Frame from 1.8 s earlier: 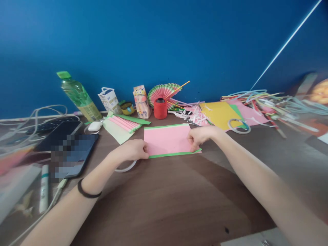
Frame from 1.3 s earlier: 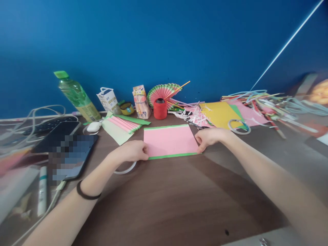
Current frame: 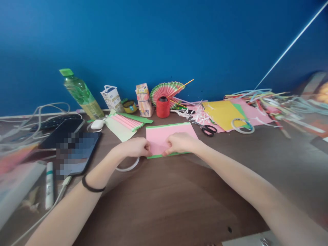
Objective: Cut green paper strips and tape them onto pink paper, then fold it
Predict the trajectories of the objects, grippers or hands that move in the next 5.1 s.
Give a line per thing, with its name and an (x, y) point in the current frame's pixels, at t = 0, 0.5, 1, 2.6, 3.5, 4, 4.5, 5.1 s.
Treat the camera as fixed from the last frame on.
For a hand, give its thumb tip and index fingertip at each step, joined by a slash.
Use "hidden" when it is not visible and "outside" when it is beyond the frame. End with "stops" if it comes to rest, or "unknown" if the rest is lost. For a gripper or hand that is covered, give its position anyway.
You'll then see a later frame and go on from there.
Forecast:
pale green paper sheet: (120, 131) (120, 131) (120, 131) (120, 131) (113, 121) (113, 121) (120, 119) (159, 122)
pleated pink paper: (126, 122) (126, 122) (126, 122) (126, 122) (126, 122) (128, 119) (141, 116) (150, 125)
left hand: (150, 155)/(146, 156) (145, 154)/(142, 154) (158, 153)/(151, 154) (153, 156)/(146, 156) (127, 130)/(125, 133) (136, 134)/(130, 131) (113, 111)/(114, 109) (149, 121)/(146, 119)
right hand: (161, 156)/(172, 149) (161, 156)/(172, 149) (161, 155)/(171, 149) (197, 150)/(200, 141) (176, 141)/(170, 131) (176, 141)/(170, 130) (175, 140)/(171, 131) (170, 119)/(163, 117)

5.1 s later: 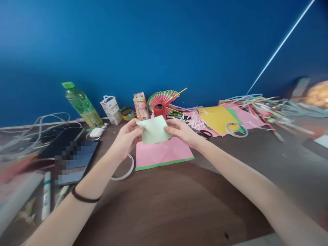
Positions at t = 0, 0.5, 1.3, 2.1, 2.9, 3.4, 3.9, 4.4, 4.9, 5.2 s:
pale green paper sheet: (154, 130) (163, 127) (165, 121) (158, 131) (156, 142) (149, 133) (140, 128) stops
pleated pink paper: (147, 133) (154, 140) (131, 124) (121, 139) stops
black-handled scissors: (202, 134) (202, 134) (202, 134) (202, 134) (201, 135) (204, 130) (195, 128) (174, 136) (170, 136) (170, 136)
left hand: (145, 129)/(143, 127) (155, 142)/(154, 131) (114, 131)/(126, 122) (148, 128)/(156, 132) (152, 141)/(150, 131) (144, 137)/(142, 126) (139, 133)/(138, 128) stops
right hand: (165, 127)/(159, 125) (171, 122)/(165, 123) (174, 119)/(169, 120) (163, 139)/(158, 129) (207, 138)/(200, 134) (211, 132)/(202, 127) (191, 133)/(189, 130) (173, 143)/(172, 139) (170, 144)/(169, 139) (167, 143)/(168, 139)

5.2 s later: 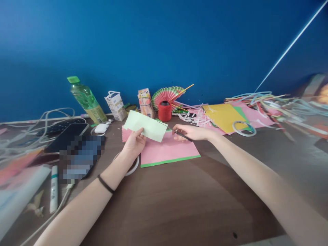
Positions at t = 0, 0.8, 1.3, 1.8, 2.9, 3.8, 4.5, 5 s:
left hand: (143, 130)/(140, 124) (143, 130)/(141, 124) (144, 130)/(142, 125) (144, 130)/(142, 124) (144, 130)/(141, 123) (144, 130)/(142, 124) (149, 131)/(150, 125) (152, 133)/(154, 128)

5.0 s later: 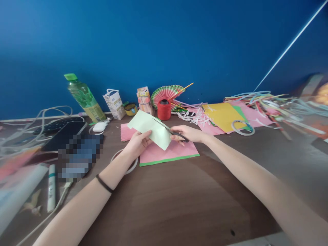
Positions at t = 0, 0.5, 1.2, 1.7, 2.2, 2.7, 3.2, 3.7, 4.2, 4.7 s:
pale green paper sheet: (150, 129) (150, 129) (150, 129) (151, 129) (152, 131) (157, 132) stops
left hand: (151, 132)/(153, 127) (151, 131)/(152, 127) (150, 131)/(152, 127) (149, 129)/(150, 126) (145, 127)/(147, 125) (150, 129)/(151, 126) (152, 130)/(154, 127) (152, 131)/(154, 127) (151, 130)/(153, 127) (149, 128)/(151, 126)

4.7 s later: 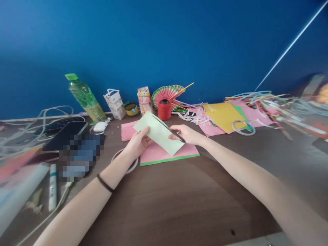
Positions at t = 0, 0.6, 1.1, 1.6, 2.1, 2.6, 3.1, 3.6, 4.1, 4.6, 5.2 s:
pale green paper sheet: (159, 133) (162, 138) (164, 140) (164, 140) (163, 140) (161, 138) (157, 137) (155, 139) (159, 130) (162, 135) (165, 143)
left hand: (149, 128)/(152, 126) (154, 131)/(158, 130) (155, 132)/(159, 130) (155, 132)/(159, 130) (155, 132)/(158, 131) (152, 130)/(156, 129) (151, 129)/(154, 126) (155, 133)/(161, 129) (153, 130)/(153, 128) (157, 133)/(156, 127) (162, 138)/(162, 132)
right hand: (168, 140)/(168, 137) (166, 137)/(172, 136) (166, 137)/(169, 136) (166, 137)/(168, 137) (166, 137)/(168, 137) (167, 134)/(168, 133) (166, 135)/(169, 134) (164, 136)/(166, 137) (162, 138)/(164, 138) (167, 132)/(171, 135) (167, 132)/(169, 134)

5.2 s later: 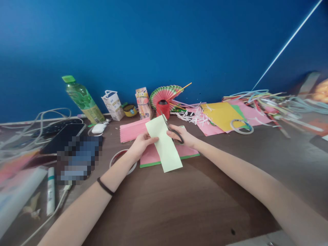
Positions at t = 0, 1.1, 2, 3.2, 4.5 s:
pale green paper sheet: (164, 143) (165, 145) (156, 141) (140, 137) (179, 113)
black-handled scissors: (171, 129) (171, 130) (179, 122) (191, 122) hidden
thin pale green paper strip: hidden hidden (176, 142) (176, 142) (166, 139)
left hand: (160, 138)/(161, 133) (160, 139)/(161, 133) (151, 133)/(154, 129) (139, 127)/(139, 125) (154, 135)/(155, 134)
right hand: (165, 132)/(168, 135) (164, 132)/(170, 135) (170, 122)/(174, 125) (195, 127)/(192, 119) (187, 110)/(182, 109)

